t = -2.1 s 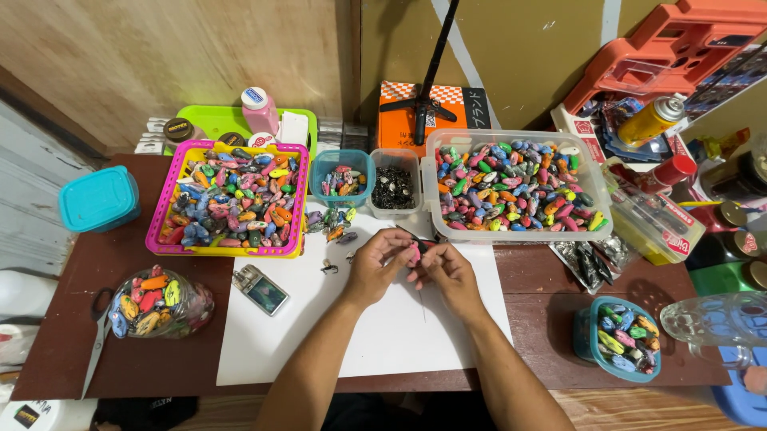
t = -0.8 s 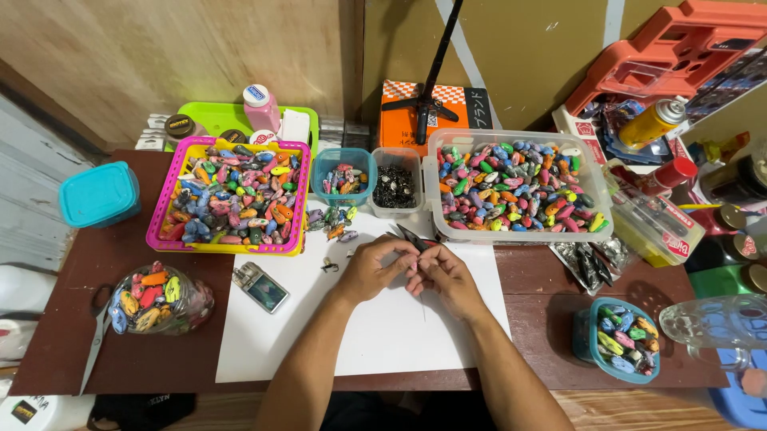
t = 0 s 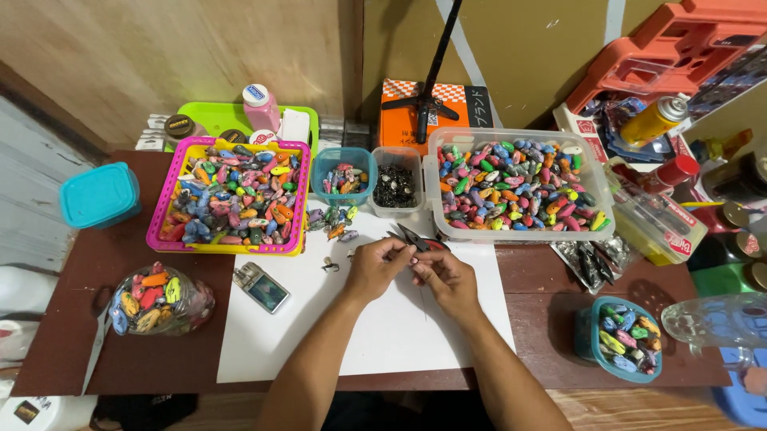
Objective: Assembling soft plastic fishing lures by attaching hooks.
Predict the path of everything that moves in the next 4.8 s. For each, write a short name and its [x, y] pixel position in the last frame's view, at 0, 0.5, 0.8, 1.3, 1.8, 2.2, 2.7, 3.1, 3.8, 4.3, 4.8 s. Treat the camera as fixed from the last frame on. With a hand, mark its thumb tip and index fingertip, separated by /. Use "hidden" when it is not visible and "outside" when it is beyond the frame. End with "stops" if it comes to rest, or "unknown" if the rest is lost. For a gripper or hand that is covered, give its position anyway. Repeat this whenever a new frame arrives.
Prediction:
right hand: [418, 268]/[417, 254] [425, 259]/[425, 247] [422, 261]/[426, 248] [424, 262]/[425, 250] [425, 260]/[426, 248] [430, 259]/[431, 248] [423, 263]/[426, 248] stops

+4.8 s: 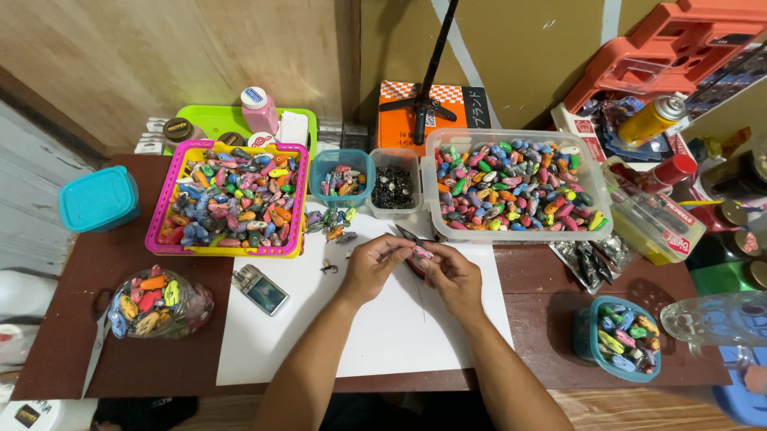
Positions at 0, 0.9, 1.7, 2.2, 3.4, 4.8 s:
pink soft plastic lure: [423, 253] [420, 250] [418, 249] [417, 251] [407, 247] [400, 239]
left hand: [408, 250]/[414, 244] [406, 248]/[411, 243] [408, 253]/[407, 225] [408, 252]/[408, 228] [395, 240]/[406, 231] [410, 255]/[398, 225]
right hand: [422, 262]/[426, 246] [429, 261]/[429, 246] [416, 266]/[428, 251] [414, 267]/[427, 251] [411, 268]/[425, 249] [412, 276]/[427, 252]

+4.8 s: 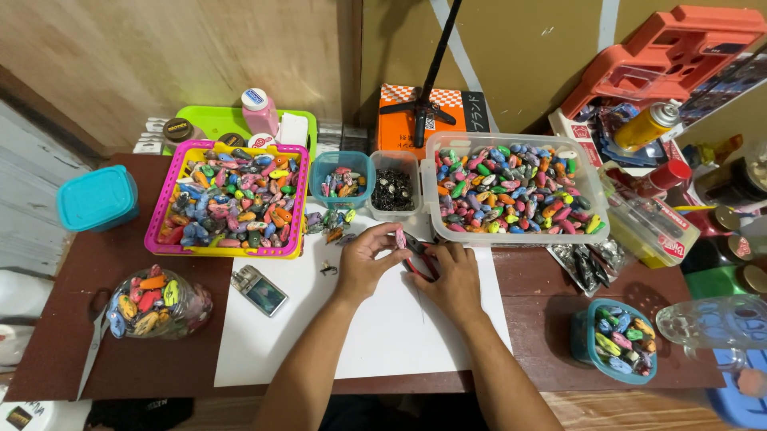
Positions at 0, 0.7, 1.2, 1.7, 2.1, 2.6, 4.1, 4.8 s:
red-handled needle-nose pliers: [421, 248] [422, 249] [429, 252] [437, 272] [455, 253] [451, 255] [455, 263] [452, 262]
left hand: [410, 254]/[398, 225] [401, 245]/[394, 226] [405, 250]/[397, 231] [399, 245]/[392, 226] [404, 254]/[397, 234] [408, 260]/[403, 241] [411, 266]/[408, 251] [409, 261]/[408, 252]
right hand: [411, 275]/[427, 252] [425, 268]/[440, 254] [456, 271]/[453, 259] [463, 285]/[455, 280] [454, 291]/[444, 286] [460, 272]/[457, 265] [462, 272]/[469, 262] [462, 263]/[471, 258]

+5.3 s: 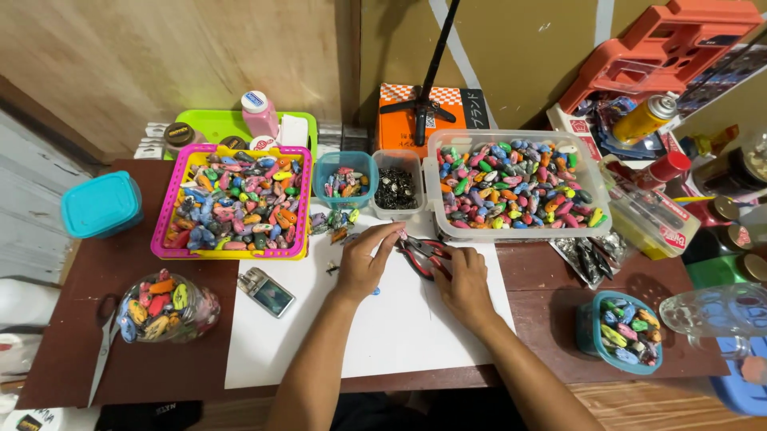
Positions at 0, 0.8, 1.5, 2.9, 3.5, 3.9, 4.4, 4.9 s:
pink soft plastic lure: [399, 233] [392, 237] [415, 244] stops
left hand: [396, 235]/[406, 225] [401, 241]/[401, 232] [411, 243]/[413, 235] stops
right hand: [436, 272]/[444, 251] [439, 269]/[442, 253] [421, 248]/[420, 238] [413, 254]/[417, 236] stops

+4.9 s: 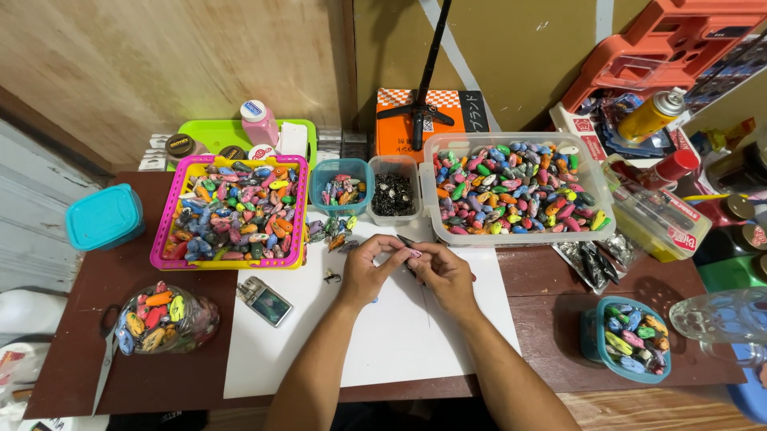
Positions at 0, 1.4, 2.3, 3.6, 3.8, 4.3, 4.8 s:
pink soft plastic lure: [415, 253] [358, 239] [350, 268] stops
left hand: [408, 251]/[403, 246] [362, 241]/[355, 239] [334, 238]/[328, 244] [368, 258]/[369, 252] [372, 263]/[372, 256] [392, 284]/[395, 274] [385, 279]/[384, 275]
right hand: [410, 262]/[413, 245] [413, 260]/[414, 252] [413, 257]/[414, 250] [421, 278]/[423, 272] [414, 284]/[420, 273] [416, 284]/[422, 274] [400, 283]/[401, 275]

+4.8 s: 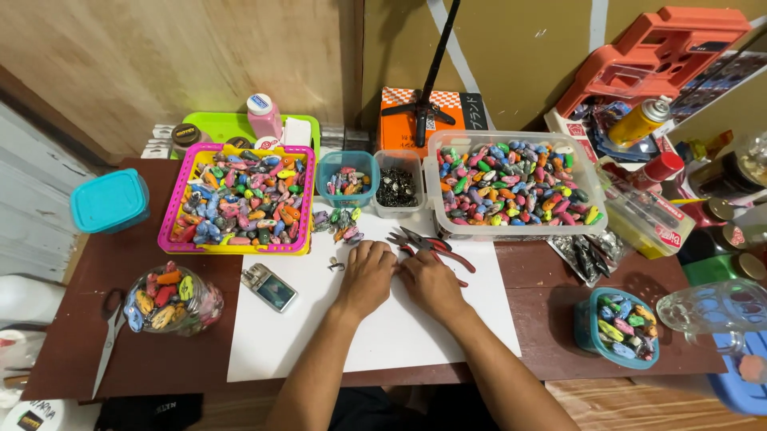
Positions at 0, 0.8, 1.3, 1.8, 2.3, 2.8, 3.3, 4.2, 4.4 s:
small dark metal fishing hook: hidden hidden [356, 254] [363, 255] [372, 255] [412, 246] stops
left hand: [391, 269]/[391, 265] [355, 237]/[356, 231] [365, 251]/[363, 245] [374, 253]/[369, 246] [383, 252]/[385, 247] [411, 242]/[411, 235] [413, 244]/[416, 238] [413, 243]/[415, 231] [409, 241]/[410, 228]
right hand: [405, 275]/[406, 267] [395, 276]/[404, 275] [398, 272]/[405, 262] [401, 267]/[404, 265] [416, 254]/[415, 252] [424, 250]/[426, 239] [421, 247]/[425, 240] [421, 250]/[423, 244] [426, 248]/[425, 244]

